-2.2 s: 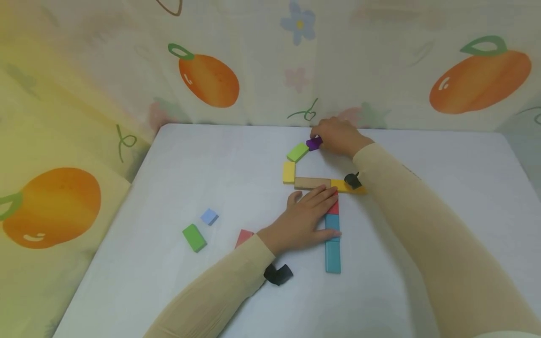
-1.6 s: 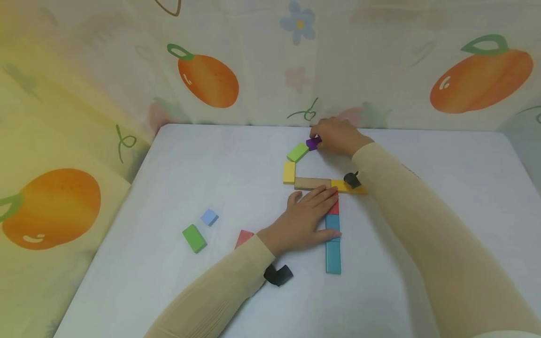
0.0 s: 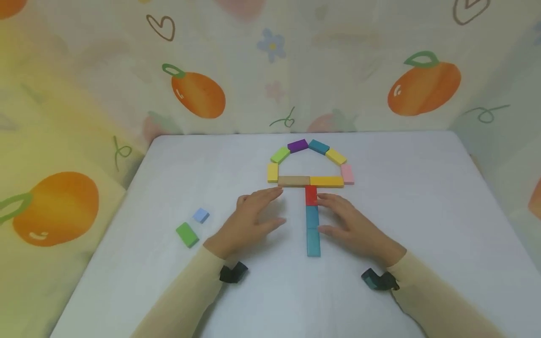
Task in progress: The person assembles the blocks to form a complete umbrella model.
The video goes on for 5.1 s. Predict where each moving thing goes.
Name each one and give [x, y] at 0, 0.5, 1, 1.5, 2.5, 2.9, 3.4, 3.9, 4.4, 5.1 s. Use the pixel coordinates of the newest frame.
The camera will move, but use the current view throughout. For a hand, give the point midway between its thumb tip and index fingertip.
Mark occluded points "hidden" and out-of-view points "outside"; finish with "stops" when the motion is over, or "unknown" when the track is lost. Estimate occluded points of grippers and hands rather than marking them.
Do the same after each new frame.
pinkish red rectangular block: [233, 235] [233, 235] [237, 236] [256, 244] [292, 267] [301, 269] stops
left hand: [279, 205] [232, 221] [238, 233] [257, 244] [288, 268] [296, 271] [298, 271] [298, 272] [298, 272] [265, 242]

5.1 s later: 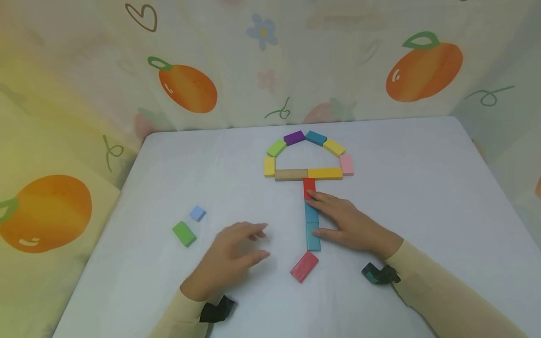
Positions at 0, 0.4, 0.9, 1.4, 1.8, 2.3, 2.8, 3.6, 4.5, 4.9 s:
green rectangular block: [184, 234] [184, 234] [184, 234] [184, 234] [185, 234] [193, 229] [228, 236] [265, 258] [277, 264] [277, 264]
left hand: [263, 240] [210, 225] [167, 218] [176, 221] [183, 230] [192, 226] [225, 234] [265, 259] [277, 265] [277, 264]

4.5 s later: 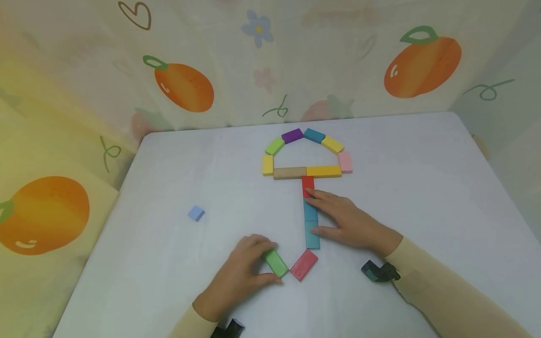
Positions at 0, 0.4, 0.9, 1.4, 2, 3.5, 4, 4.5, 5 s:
small light blue square block: [196, 213] [196, 213] [196, 213] [196, 213] [196, 213] [196, 213] [197, 214] [199, 214] [210, 215]
left hand: [276, 264] [276, 264] [276, 265] [279, 266] [272, 254] [164, 198] [192, 212] [195, 213] [206, 214]

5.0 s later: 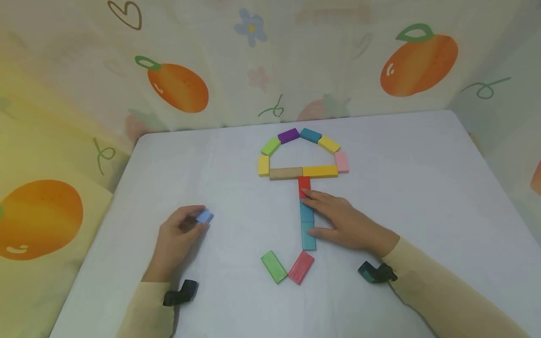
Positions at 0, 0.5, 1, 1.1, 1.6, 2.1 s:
small light blue square block: [205, 217] [228, 221] [253, 227] [258, 229] [268, 238] [269, 239]
left hand: [201, 216] [226, 221] [250, 226] [255, 228] [266, 236] [267, 238]

